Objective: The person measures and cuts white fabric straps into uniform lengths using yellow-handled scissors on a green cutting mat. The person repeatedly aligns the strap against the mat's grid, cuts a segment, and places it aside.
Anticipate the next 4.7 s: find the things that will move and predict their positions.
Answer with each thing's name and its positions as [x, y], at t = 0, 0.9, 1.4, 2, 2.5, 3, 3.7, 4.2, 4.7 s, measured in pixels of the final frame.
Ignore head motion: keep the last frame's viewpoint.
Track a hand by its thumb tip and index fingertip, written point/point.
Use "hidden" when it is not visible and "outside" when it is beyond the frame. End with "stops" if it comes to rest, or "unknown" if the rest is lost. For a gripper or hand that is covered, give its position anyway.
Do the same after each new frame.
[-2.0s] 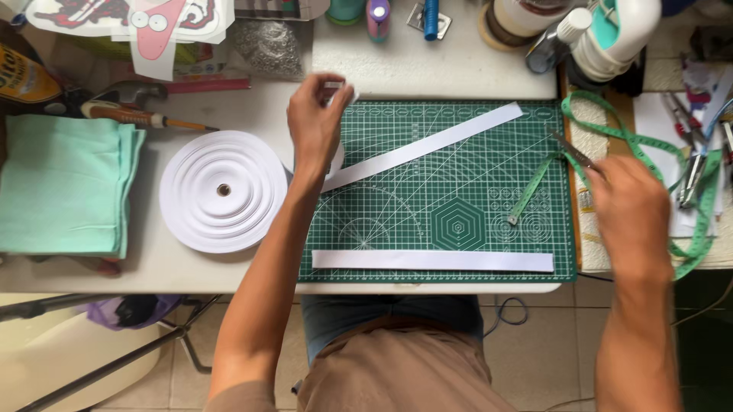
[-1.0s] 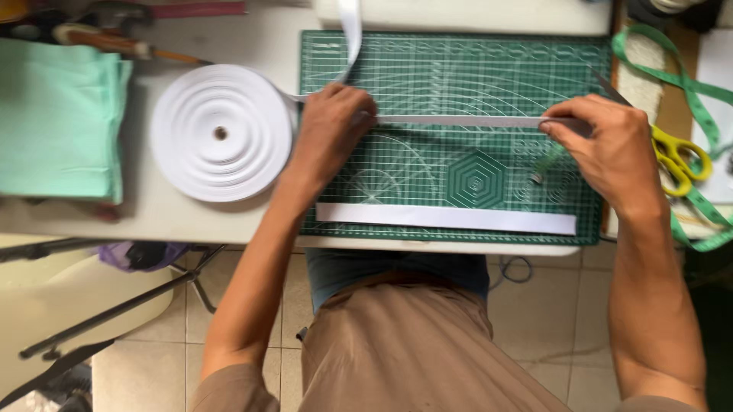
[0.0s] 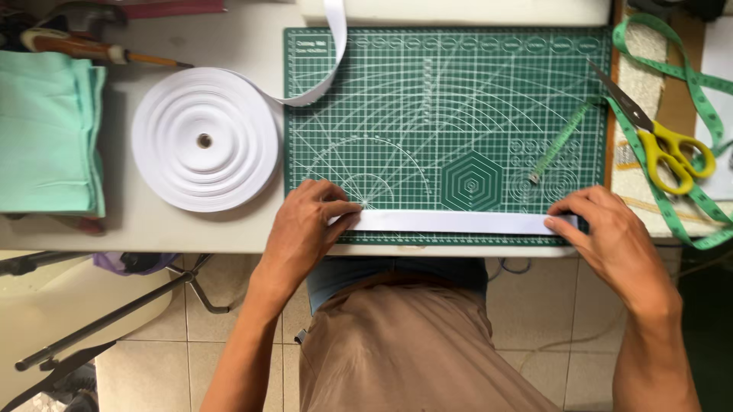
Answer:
left hand: [356, 216]/[359, 205] [332, 97]/[343, 83] [280, 129]/[277, 89] [298, 84]/[300, 74] [281, 44]/[282, 57] [284, 37]/[281, 45] [290, 27]/[287, 36] [290, 29]/[284, 26] [287, 35]/[284, 34]
right hand: [551, 223]/[556, 213] [381, 91]/[349, 57] [436, 97]/[413, 81] [520, 123]/[508, 99] [532, 60]/[548, 29] [510, 98]/[536, 60] [509, 94]/[541, 54] stops

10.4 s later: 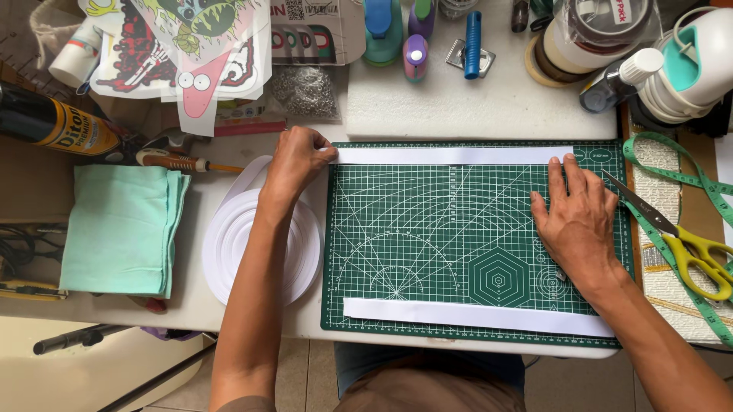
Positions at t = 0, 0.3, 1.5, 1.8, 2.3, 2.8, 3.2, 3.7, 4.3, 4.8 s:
yellow-handled scissors: [677, 238] [677, 238] [677, 238] [677, 238] [677, 238] [677, 239] [618, 326] [469, 339] [465, 330] [463, 328]
roll of white fabric strap: [254, 246] [254, 246] [256, 244] [256, 246] [260, 257] stops
left hand: [333, 150]/[329, 148] [331, 150]/[326, 147] [330, 150]/[322, 144] [333, 151]/[325, 145] [390, 256]/[385, 251] [441, 262]/[439, 263] [424, 245]/[426, 245] [426, 250]/[430, 249] [428, 260]/[428, 262] [426, 260]/[428, 262]
right hand: [533, 197]/[553, 164] [533, 198]/[552, 164] [533, 199]/[552, 164] [532, 197]/[551, 164] [549, 225]/[571, 194] [691, 269]/[703, 237] [589, 358]/[580, 310] [470, 393]/[447, 341] [455, 365]/[444, 330] [446, 359]/[444, 334]

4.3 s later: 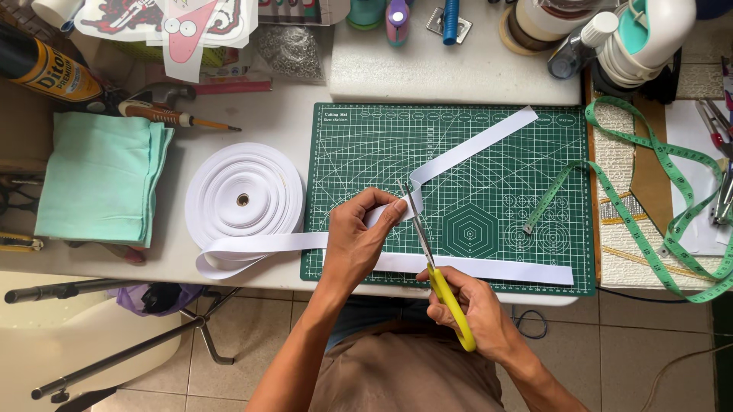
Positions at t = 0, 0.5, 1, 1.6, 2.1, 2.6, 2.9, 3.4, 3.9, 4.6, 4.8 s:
yellow-handled scissors: [436, 278] [435, 277] [434, 276] [624, 237] [679, 216] stops
cut white fabric strip: hidden hidden [460, 153] [437, 168] [437, 168] [446, 160] [444, 162] [451, 181] [449, 267] stops
left hand: [403, 205]/[403, 210] [401, 205]/[403, 210] [398, 203]/[401, 209] [324, 168]/[332, 176] [240, 47]/[250, 48] [377, 203]/[377, 176] [379, 194]/[381, 184] [380, 200]/[373, 187] [367, 259]/[370, 250] [362, 274]/[369, 251] [363, 273]/[370, 249]
right hand: [426, 309]/[418, 281] [418, 305]/[418, 286] [420, 305]/[420, 289] [604, 253]/[639, 237] [688, 242]/[703, 218] [526, 157]/[518, 138] [509, 143]/[503, 122] [526, 179]/[531, 165] [532, 272]/[541, 261] [541, 294]/[542, 272] [542, 291]/[544, 267]

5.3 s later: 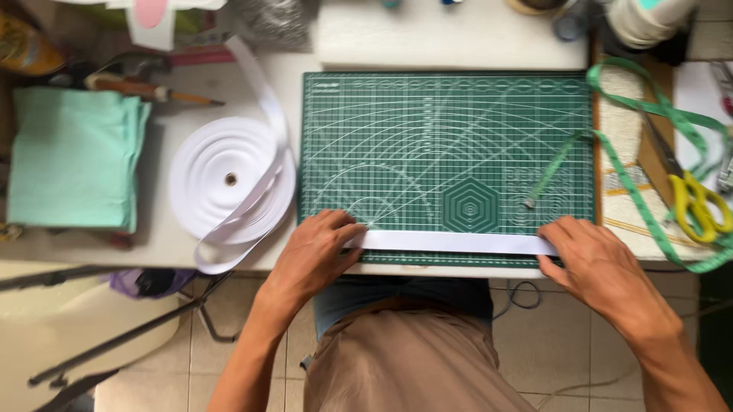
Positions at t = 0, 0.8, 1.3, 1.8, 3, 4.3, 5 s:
cut white fabric strip: [451, 241] [433, 236] [445, 238] stops
left hand: [359, 248]/[363, 229] [295, 115]/[285, 112] [389, 243]/[391, 233] [334, 116]/[331, 117] [359, 90]/[352, 90] [313, 99]/[308, 104] [304, 85]/[297, 87]
right hand: [538, 258]/[546, 237] [506, 246]/[506, 218] [422, 260]/[410, 241] [528, 140]/[530, 151] [500, 135]/[526, 101] [509, 125]/[526, 95] [506, 126]/[525, 95]

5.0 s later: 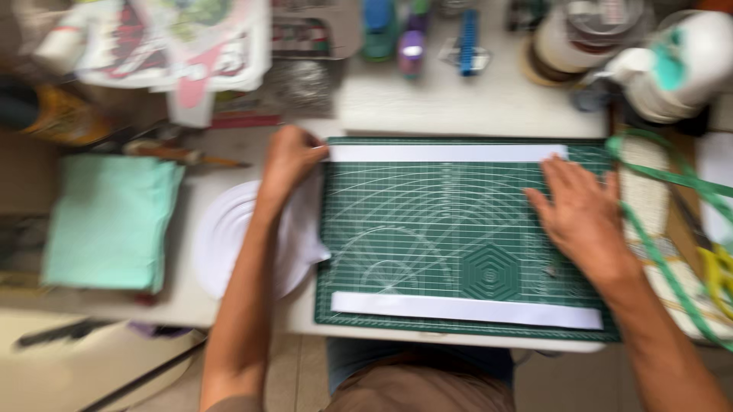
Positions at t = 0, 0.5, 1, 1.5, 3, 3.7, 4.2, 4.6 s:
yellow-handled scissors: [706, 250] [706, 250] [706, 250] [706, 250] [706, 250] [706, 250] [711, 248] [624, 337]
roll of white fabric strap: [252, 238] [251, 240] [250, 240] [255, 239] [253, 242] [259, 248] [258, 253] [257, 255]
left hand: [326, 146]/[320, 146] [323, 148]/[318, 149] [324, 148]/[319, 150] [327, 147]/[323, 144] [330, 149]/[322, 144] [361, 197]/[358, 194] [397, 223]/[398, 222] [401, 235]/[401, 231]
right hand: [527, 193]/[545, 162] [528, 195]/[547, 163] [528, 197]/[546, 164] [533, 193]/[547, 163] [534, 190]/[548, 162] [653, 250]/[653, 230] [708, 263]/[731, 248] [581, 361]/[578, 323]

